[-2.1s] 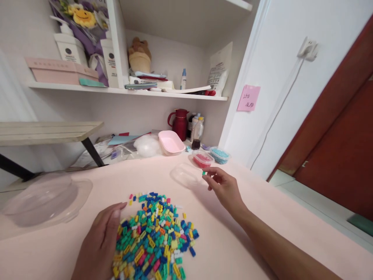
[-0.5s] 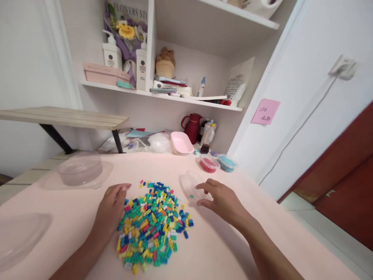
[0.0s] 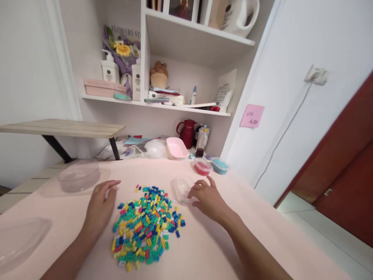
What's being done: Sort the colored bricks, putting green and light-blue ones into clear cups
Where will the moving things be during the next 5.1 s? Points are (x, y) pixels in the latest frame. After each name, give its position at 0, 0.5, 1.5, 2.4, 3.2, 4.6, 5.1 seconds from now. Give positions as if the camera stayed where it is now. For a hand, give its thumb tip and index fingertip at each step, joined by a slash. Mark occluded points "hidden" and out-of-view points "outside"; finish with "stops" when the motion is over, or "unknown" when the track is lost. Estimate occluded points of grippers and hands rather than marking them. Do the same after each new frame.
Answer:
small clear plastic cup: (183, 191) (191, 205) stops
left hand: (116, 187)/(120, 183) (111, 207)/(113, 199) (107, 214)/(117, 212) (112, 215)/(120, 217) (113, 217)/(122, 217) stops
right hand: (196, 204)/(189, 201) (209, 216)/(196, 195) (180, 254)/(168, 242) (203, 191)/(199, 182) (179, 234)/(164, 240) (195, 202)/(190, 197) (172, 268)/(167, 251)

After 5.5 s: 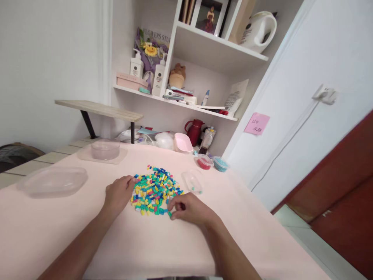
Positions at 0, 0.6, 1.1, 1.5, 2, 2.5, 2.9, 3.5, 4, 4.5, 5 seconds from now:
small green brick: (170, 215) (190, 181) hidden hidden hidden hidden hidden hidden hidden hidden hidden
small green brick: hidden hidden hidden hidden (163, 205) (191, 174) hidden hidden hidden hidden hidden
right hand: (171, 220)/(169, 213) (189, 185)/(187, 181) (201, 177)/(198, 171) (173, 204)/(160, 200) (172, 208)/(162, 208) (194, 178)/(191, 176) (201, 176)/(203, 167) (175, 202)/(165, 203) (168, 207)/(160, 203) (179, 192)/(175, 190) (199, 177)/(195, 172)

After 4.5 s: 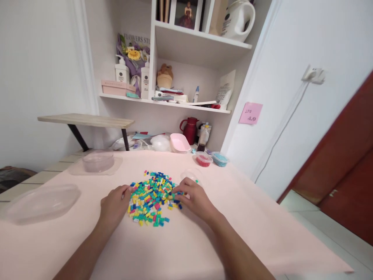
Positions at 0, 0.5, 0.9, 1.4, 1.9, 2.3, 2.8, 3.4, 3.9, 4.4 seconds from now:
small green brick: hidden hidden hidden hidden hidden hidden hidden hidden (167, 212) (179, 187)
right hand: (177, 196)/(172, 194) (196, 177)/(192, 173) (161, 234)/(155, 226) (172, 205)/(168, 204) (174, 207)/(165, 208) (177, 192)/(173, 193) (191, 181)/(184, 180) (168, 211)/(155, 215) (172, 212)/(163, 214) (180, 189)/(178, 187)

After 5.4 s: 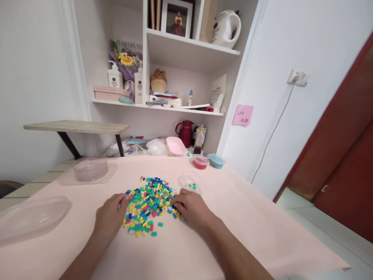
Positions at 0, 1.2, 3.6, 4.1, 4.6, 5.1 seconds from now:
right hand: (178, 205)/(172, 207) (174, 216)/(165, 214) (218, 199)/(211, 197) (207, 172)/(202, 171) (172, 230)/(164, 228) (166, 226)/(163, 225)

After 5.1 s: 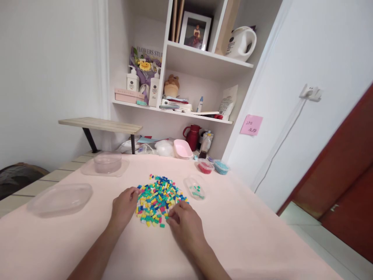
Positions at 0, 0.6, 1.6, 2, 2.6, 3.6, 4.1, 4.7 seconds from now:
small green brick: (167, 218) (196, 188) hidden hidden hidden hidden hidden hidden
small green brick: (162, 226) (162, 226) (162, 224) (199, 187) hidden hidden hidden hidden
right hand: (173, 220)/(170, 219) (199, 193)/(196, 194) (167, 227)/(165, 228) (200, 188)/(199, 189) (189, 207)/(177, 202) (189, 207)/(180, 206) (186, 203)/(180, 203) (204, 191)/(200, 185)

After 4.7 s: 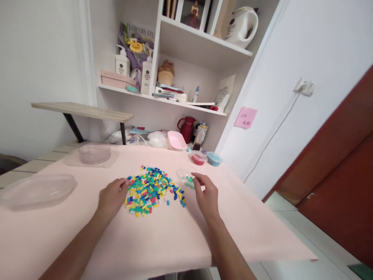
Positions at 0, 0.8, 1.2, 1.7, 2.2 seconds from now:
right hand: (197, 181)/(192, 175) (175, 202)/(163, 201) (177, 199)/(168, 199) (177, 203)/(166, 203) (173, 208)/(165, 206)

